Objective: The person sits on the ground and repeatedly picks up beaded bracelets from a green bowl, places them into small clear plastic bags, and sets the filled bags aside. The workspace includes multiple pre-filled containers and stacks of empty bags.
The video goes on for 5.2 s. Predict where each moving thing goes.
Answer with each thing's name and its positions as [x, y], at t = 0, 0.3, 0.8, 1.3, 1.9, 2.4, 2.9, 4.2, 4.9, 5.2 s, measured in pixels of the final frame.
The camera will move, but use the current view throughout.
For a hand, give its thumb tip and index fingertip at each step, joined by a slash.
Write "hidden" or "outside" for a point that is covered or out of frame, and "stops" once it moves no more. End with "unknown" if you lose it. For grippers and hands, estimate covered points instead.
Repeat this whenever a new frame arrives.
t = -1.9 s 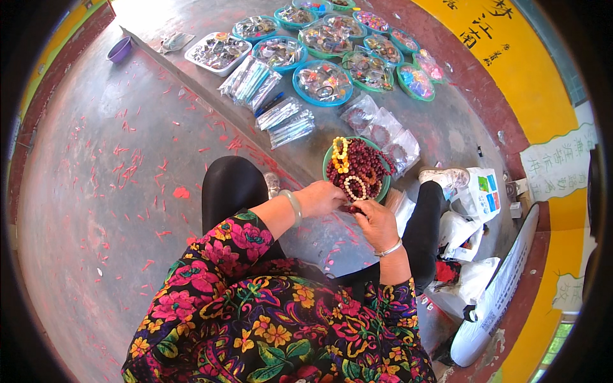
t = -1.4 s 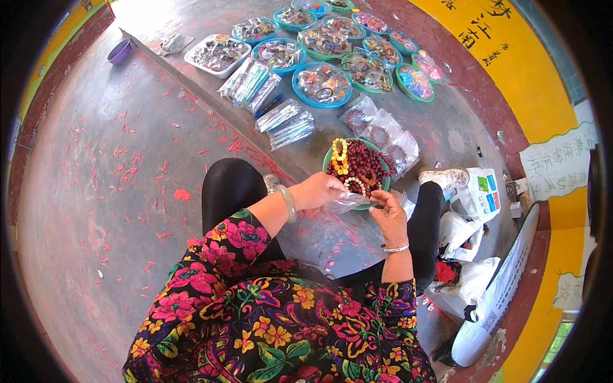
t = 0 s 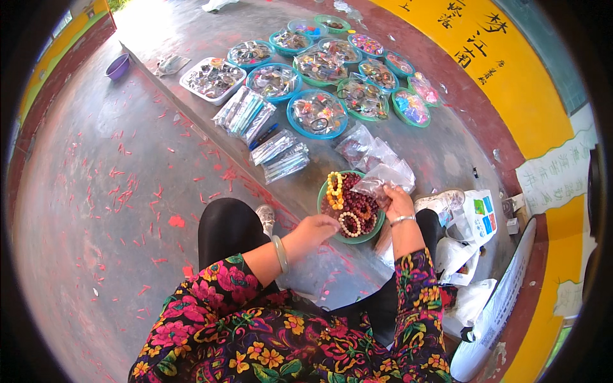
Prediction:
clear bag with dark red bracelet: [380, 182] [363, 155] [379, 164] stops
small clear plastic bag: hidden hidden hidden hidden [404, 224] [349, 209] [332, 212] [336, 231] [335, 246] [334, 245]
left hand: [335, 230]/[339, 230] [340, 237]/[342, 236] [338, 241]/[341, 240] [334, 234]/[334, 234] [333, 233]/[333, 232] [351, 233]/[350, 235] [343, 231]/[349, 233] [332, 232]/[333, 223] [323, 240]/[324, 238] [319, 241]/[313, 242]
right hand: [385, 186]/[384, 183] [375, 150]/[374, 147] [408, 204]/[406, 202] [382, 242]/[383, 246] [402, 238]/[402, 241] [356, 246]/[360, 235] [356, 245]/[359, 234] [350, 247]/[353, 246] [350, 242]/[349, 237] [341, 205]/[340, 198]

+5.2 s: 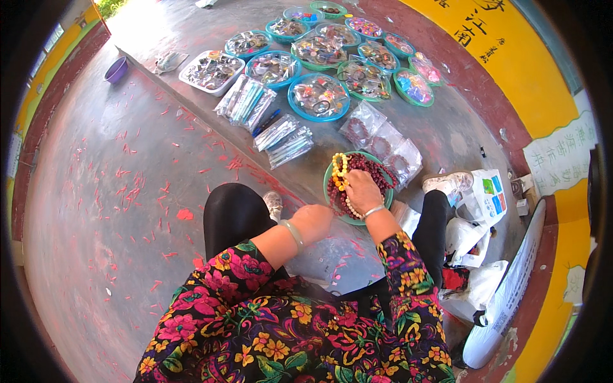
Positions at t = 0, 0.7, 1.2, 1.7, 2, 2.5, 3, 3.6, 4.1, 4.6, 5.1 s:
small clear plastic bag: [342, 227] [340, 227] [338, 226] [341, 231] [343, 231] [349, 239] [363, 210] [353, 212] [378, 180] [367, 125] [367, 125]
pale yellow bead bracelet: [340, 164] [351, 175] [356, 221] [349, 227] [341, 229] [355, 241] [354, 235] [353, 227] [380, 183] [362, 128] [362, 128]
left hand: [326, 223]/[320, 224] [322, 223]/[321, 220] [329, 220]/[325, 221] [337, 221]/[332, 222] [336, 222]/[334, 221] [347, 224]/[348, 229] [348, 194]/[356, 209] [340, 217]/[344, 214] [337, 209]/[343, 208] [351, 217]/[356, 220] [344, 216]/[350, 217]
right hand: [347, 186]/[346, 179] [360, 171]/[360, 165] [369, 223]/[369, 213] [354, 231]/[352, 220] [362, 227]/[358, 215] [353, 250]/[351, 226] [377, 217]/[370, 214] [366, 225]/[364, 218] [392, 181]/[389, 176] [385, 140]/[382, 141] [416, 185]/[412, 181]

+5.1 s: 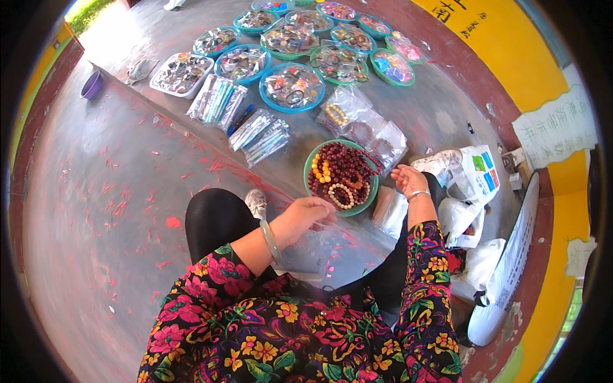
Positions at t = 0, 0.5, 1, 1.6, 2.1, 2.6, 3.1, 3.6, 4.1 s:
small clear plastic bag: hidden hidden hidden [404, 191] [338, 206] [333, 213] [336, 215] [335, 217] [333, 223]
left hand: [326, 211]/[333, 211] [326, 206]/[330, 206] [322, 205]/[326, 207] [324, 205]/[328, 206] [344, 228]/[340, 228] [337, 229]/[336, 233] [336, 227]/[334, 230] [339, 228]/[334, 229] [324, 225]/[326, 210]
right hand: [403, 169]/[399, 165] [379, 208]/[384, 214] [383, 213]/[385, 216] [397, 205]/[396, 207] [344, 234]/[348, 233] [335, 234]/[340, 238] [342, 231]/[336, 238] [338, 231]/[335, 238] [335, 240]/[336, 240]

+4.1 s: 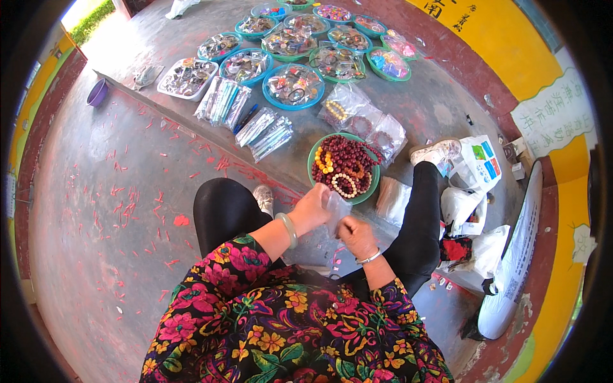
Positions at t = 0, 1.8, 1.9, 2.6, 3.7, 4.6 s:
dark red bead bracelet: hidden [332, 146] [333, 143] [349, 205] [332, 212] hidden
left hand: [327, 211]/[329, 197] [319, 214]/[319, 215] [319, 213]/[318, 214] [323, 209]/[321, 209] [329, 211]/[327, 214] [329, 210]/[330, 210]
right hand: [339, 225]/[340, 227] [335, 152]/[336, 147] [340, 146]/[343, 140] [365, 211]/[364, 201] [341, 218]/[341, 212] [357, 224]/[355, 203]

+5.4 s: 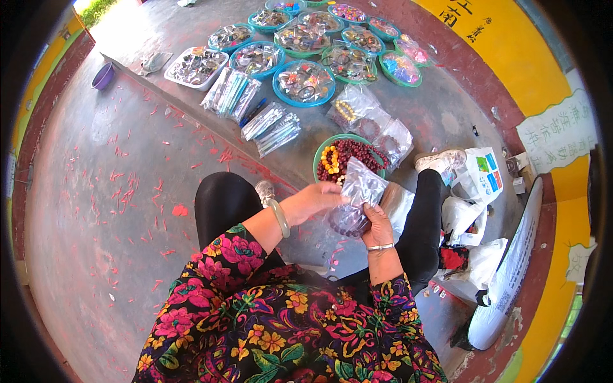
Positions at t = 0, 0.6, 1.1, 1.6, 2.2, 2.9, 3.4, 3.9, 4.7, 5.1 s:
small clear plastic bag: [356, 196] [361, 177] [371, 122] stops
dark red bead bracelet: [348, 221] [357, 187] [366, 128] stops
small clear plastic bag: hidden hidden hidden hidden hidden [400, 193] [382, 193] [354, 218] [341, 211] [339, 192]
left hand: [342, 197]/[346, 199] [334, 196]/[333, 196] [341, 208]/[341, 207] [340, 210]/[340, 209] [334, 208]/[332, 207] [334, 209]/[331, 208] [340, 205]/[341, 195] [345, 205]/[347, 205] [339, 190]/[338, 185] [348, 206]/[345, 205]
right hand: [365, 205]/[361, 202] [375, 188]/[372, 181] [392, 133]/[389, 137] [417, 176]/[415, 178] [386, 209]/[389, 211] [395, 200]/[396, 204] [388, 197]/[383, 197] [362, 218]/[356, 218] [358, 216]/[358, 216] [353, 211]/[357, 213]

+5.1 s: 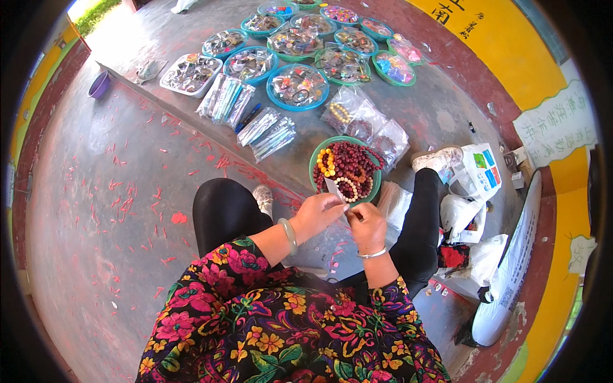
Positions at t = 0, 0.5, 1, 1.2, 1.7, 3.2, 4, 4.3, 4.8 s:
small clear plastic bag: [335, 194] [337, 196] [335, 196] [342, 209] [337, 207] [325, 195] [331, 219] [335, 223] [337, 218]
dark red bead bracelet: hidden hidden hidden hidden hidden [358, 163] [350, 211] [344, 215] [338, 213]
left hand: [345, 208]/[342, 207] [339, 205]/[341, 208] [339, 210]/[339, 211] [335, 215]/[334, 213] [337, 214]/[337, 197] [325, 209]/[323, 212] [328, 210]/[327, 210] [330, 213]/[330, 213] [332, 213]/[333, 213]
right hand: [350, 212]/[354, 214] [348, 214]/[351, 213] [345, 215]/[346, 215] [354, 210]/[354, 211] [344, 218]/[347, 217] [358, 163]/[360, 157] [363, 216]/[361, 204] [353, 220]/[351, 212] [341, 218]/[345, 215]

